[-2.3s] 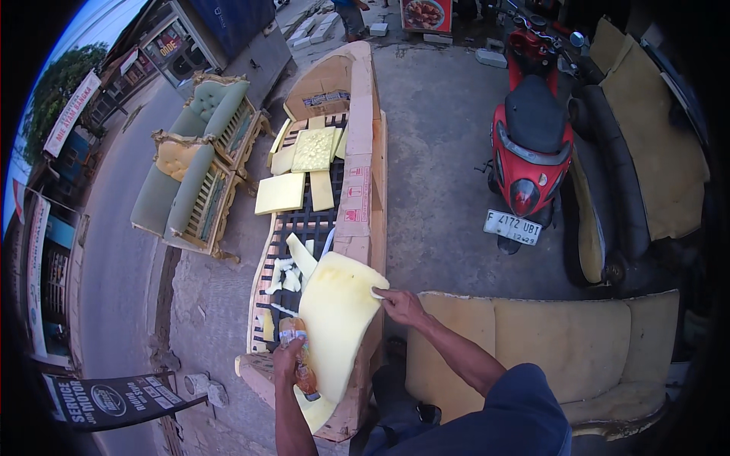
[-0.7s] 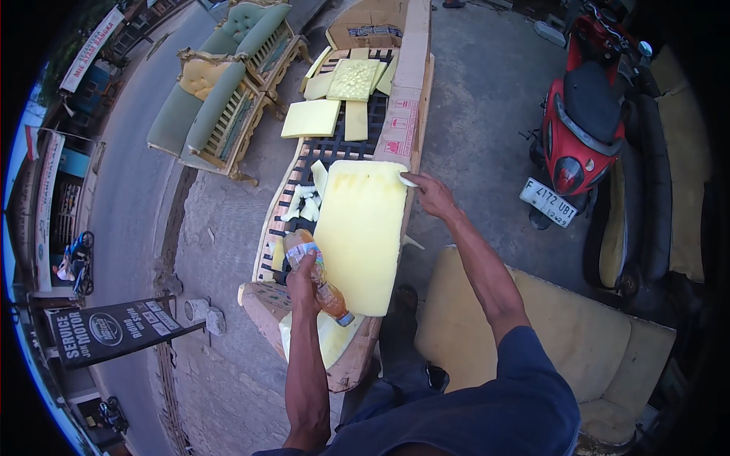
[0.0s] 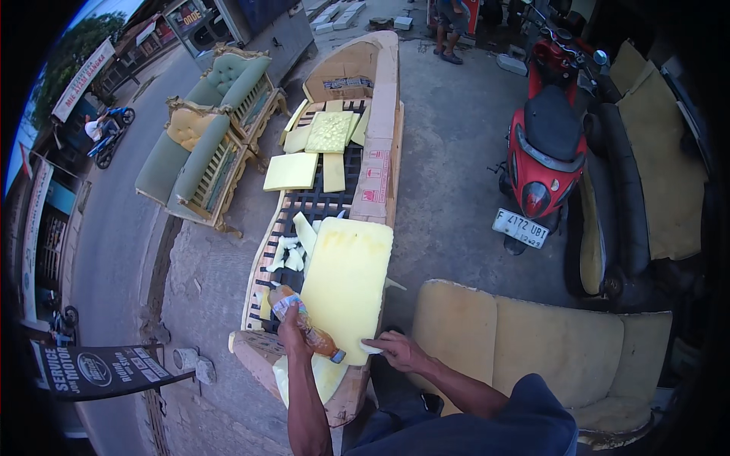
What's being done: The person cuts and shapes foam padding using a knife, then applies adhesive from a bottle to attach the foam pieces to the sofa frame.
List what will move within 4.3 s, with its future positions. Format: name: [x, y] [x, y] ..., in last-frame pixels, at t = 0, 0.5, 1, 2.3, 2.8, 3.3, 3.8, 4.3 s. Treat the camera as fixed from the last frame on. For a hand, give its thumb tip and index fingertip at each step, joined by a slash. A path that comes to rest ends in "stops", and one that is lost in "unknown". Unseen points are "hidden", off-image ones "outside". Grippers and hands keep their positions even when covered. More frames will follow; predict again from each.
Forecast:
plastic bottle of amber adhesive: [305, 324] [306, 304] [306, 306] [309, 308] [324, 313] [320, 308] [315, 311] [321, 322]
large rectangular yellow foam sheet: [346, 288] [346, 288] [346, 288] [346, 288] [340, 267] [332, 263] [331, 267] [328, 271]
small glue-stained foam scrap: [371, 348] [370, 349] [378, 294] [374, 362] [393, 334] [385, 345] [366, 274] [397, 294]
left hand: [294, 300]/[300, 298] [292, 282]/[299, 282] [293, 283]/[298, 287] [291, 286]/[299, 286] [302, 293]/[311, 290] [307, 291]/[307, 289] [305, 292]/[305, 292] [292, 306]/[305, 296]
right hand: [386, 345]/[364, 335] [365, 337]/[359, 337] [374, 281]/[369, 271] [391, 360]/[370, 353] [392, 322]/[389, 309] [383, 329]/[377, 322] [377, 272]/[364, 268] [400, 290]/[397, 273]

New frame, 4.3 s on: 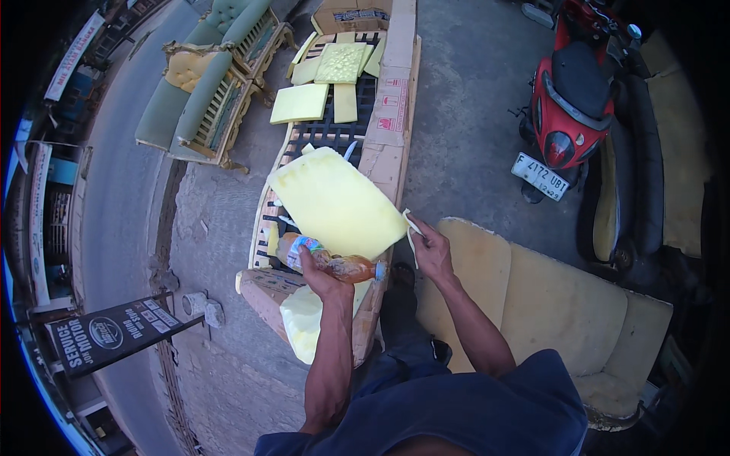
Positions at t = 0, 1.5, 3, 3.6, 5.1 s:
plastic bottle of amber adhesive: [328, 261] [360, 264] [326, 260] [334, 256] [331, 191]
large rectangular yellow foam sheet: [336, 205] [347, 213] [347, 213] [347, 213] [320, 140]
small glue-stained foam scrap: [411, 231] [411, 194] [477, 367] hidden [470, 358]
long thin foam strip: [286, 220] [286, 220] [286, 220] [286, 220] [273, 157]
left hand: [298, 244]/[312, 232] [344, 236]/[354, 232] [320, 245]/[326, 245] [327, 240]/[329, 241] [325, 207]/[324, 182]
right hand: [414, 228]/[412, 209] [412, 180]/[408, 169] [483, 356]/[484, 350] [441, 429]/[440, 426] [477, 347]/[474, 342]

